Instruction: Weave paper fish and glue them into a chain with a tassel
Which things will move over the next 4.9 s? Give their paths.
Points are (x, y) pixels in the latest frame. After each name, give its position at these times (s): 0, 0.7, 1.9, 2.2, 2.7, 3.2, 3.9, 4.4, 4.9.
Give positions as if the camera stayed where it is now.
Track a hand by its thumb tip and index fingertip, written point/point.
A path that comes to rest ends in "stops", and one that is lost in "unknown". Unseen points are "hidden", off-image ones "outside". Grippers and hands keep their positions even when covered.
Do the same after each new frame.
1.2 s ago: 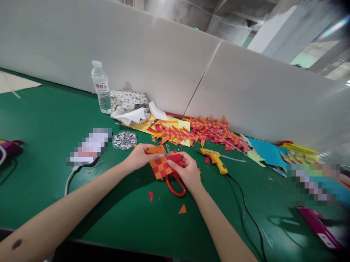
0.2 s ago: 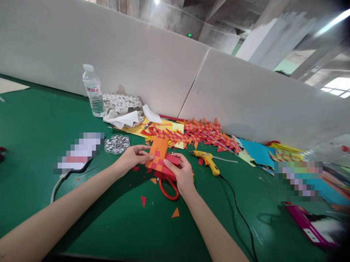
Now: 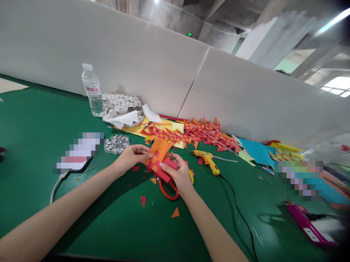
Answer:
red and orange woven paper fish: (160, 159) (159, 169) (157, 172) (157, 165) (157, 167) (156, 165) (158, 168) (159, 170) (159, 173)
left hand: (154, 158)/(151, 152) (155, 163)/(152, 162) (155, 162)/(151, 165) (154, 160)/(149, 160) (156, 162)/(152, 158) (156, 158)/(154, 151) (159, 162)/(158, 157) (158, 162)/(155, 161) (160, 166)/(157, 161)
right hand: (162, 164)/(167, 157) (167, 161)/(164, 159) (161, 165)/(162, 167) (166, 161)/(166, 155) (166, 163)/(167, 159) (165, 164)/(167, 163) (166, 162)/(168, 164) (168, 160)/(171, 162) (162, 165)/(162, 167)

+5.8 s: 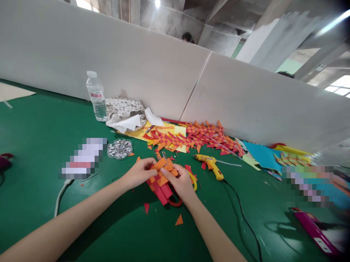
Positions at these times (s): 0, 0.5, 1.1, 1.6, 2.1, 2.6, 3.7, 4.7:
red and orange woven paper fish: (162, 179) (166, 176) (166, 180) (167, 180) (168, 181) (171, 182) (166, 178) (162, 170)
left hand: (159, 172)/(156, 171) (161, 164)/(161, 160) (163, 169)/(165, 164) (163, 169)/(164, 164) (163, 170)/(164, 165) (164, 172)/(165, 168) (162, 173)/(159, 172) (164, 171)/(163, 162)
right hand: (164, 169)/(163, 170) (172, 162)/(170, 164) (171, 163)/(172, 167) (171, 164)/(174, 168) (171, 166)/(171, 168) (171, 165)/(172, 169) (168, 168)/(170, 165) (176, 162)/(175, 162)

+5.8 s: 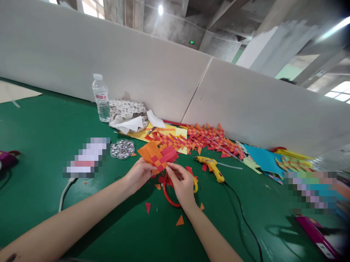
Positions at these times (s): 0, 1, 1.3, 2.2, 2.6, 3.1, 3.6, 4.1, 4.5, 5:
red and orange woven paper fish: (158, 156) (162, 167) (161, 170) (161, 172) (166, 174) (170, 182) (170, 182) (169, 180) (168, 180) (165, 180)
left hand: (158, 168)/(160, 153) (163, 164)/(164, 160) (163, 163)/(164, 161) (162, 163)/(160, 160) (162, 164)/(162, 162) (165, 171)/(165, 172) (166, 171)/(164, 175) (165, 170)/(162, 173) (166, 171)/(163, 174) (167, 173)/(166, 174)
right hand: (169, 168)/(167, 164) (170, 167)/(174, 161) (170, 167)/(173, 164) (164, 175)/(167, 164) (168, 170)/(168, 164) (170, 167)/(170, 171) (169, 168)/(171, 175) (171, 167)/(172, 171) (171, 168)/(172, 169) (171, 168)/(174, 164)

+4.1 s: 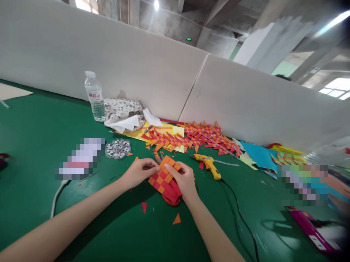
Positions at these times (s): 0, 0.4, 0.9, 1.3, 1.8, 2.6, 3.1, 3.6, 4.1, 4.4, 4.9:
red and orange woven paper fish: (166, 179) (164, 179) (162, 179) (159, 179) (156, 173) (157, 170) (157, 170) (156, 168) (157, 168) (158, 170) (158, 171)
left hand: (161, 168)/(159, 172) (162, 170)/(160, 173) (164, 172)/(162, 173) (164, 177)/(165, 173) (161, 168)/(161, 163) (160, 167)/(159, 162) (160, 166)/(159, 162) (159, 165)/(156, 161) (159, 165)/(155, 164) (161, 167)/(158, 166) (161, 168)/(157, 168)
right hand: (167, 166)/(169, 169) (167, 166)/(168, 168) (167, 167)/(170, 162) (164, 169)/(168, 163) (163, 171)/(167, 162) (167, 166)/(172, 161) (169, 164)/(175, 157) stops

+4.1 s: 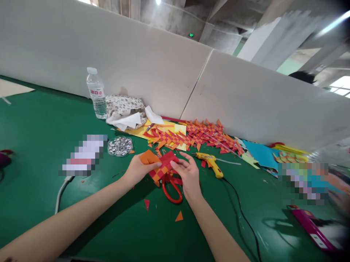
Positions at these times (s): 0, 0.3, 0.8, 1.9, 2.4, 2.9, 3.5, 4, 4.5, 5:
red and orange woven paper fish: (160, 166) (161, 168) (161, 169) (161, 168) (161, 172) (160, 174) (160, 173) (165, 179) (166, 182) (165, 176)
left hand: (162, 164)/(158, 162) (164, 165)/(161, 164) (164, 166)/(160, 166) (164, 167)/(160, 165) (163, 165)/(161, 165) (164, 165)/(160, 168) (164, 168)/(164, 165) (164, 176)/(160, 173) (165, 181)/(159, 179) (165, 174)/(164, 171)
right hand: (173, 162)/(181, 153) (170, 164)/(179, 152) (173, 162)/(179, 154) (169, 166)/(177, 151) (170, 165)/(177, 152) (168, 167)/(175, 152) (163, 172)/(171, 154) (165, 170)/(171, 156) (166, 169)/(171, 156) (168, 167)/(174, 155)

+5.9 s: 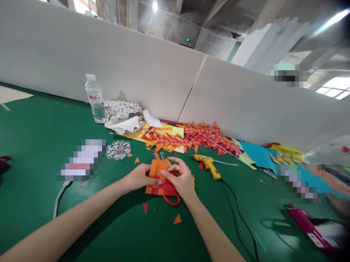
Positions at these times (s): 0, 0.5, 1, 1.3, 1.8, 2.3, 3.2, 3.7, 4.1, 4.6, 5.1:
red and orange woven paper fish: (160, 179) (157, 173) (157, 176) (156, 175) (158, 173) (157, 172) (162, 171) (165, 180) (167, 185) (170, 191) (164, 184)
left hand: (163, 183)/(165, 177) (163, 170)/(162, 163) (160, 170)/(157, 173) (161, 167)/(157, 172) (160, 161)/(155, 169) (159, 160)/(158, 166) (160, 166)/(157, 163) (162, 173)/(161, 171) (164, 173)/(162, 176) (167, 181)/(163, 181) (165, 177)/(166, 176)
right hand: (163, 170)/(169, 159) (163, 172)/(167, 161) (162, 173)/(168, 161) (161, 173)/(165, 164) (162, 172)/(163, 168) (163, 172)/(163, 170) (167, 169)/(167, 170) (168, 172)/(174, 164) (167, 174)/(172, 159) stops

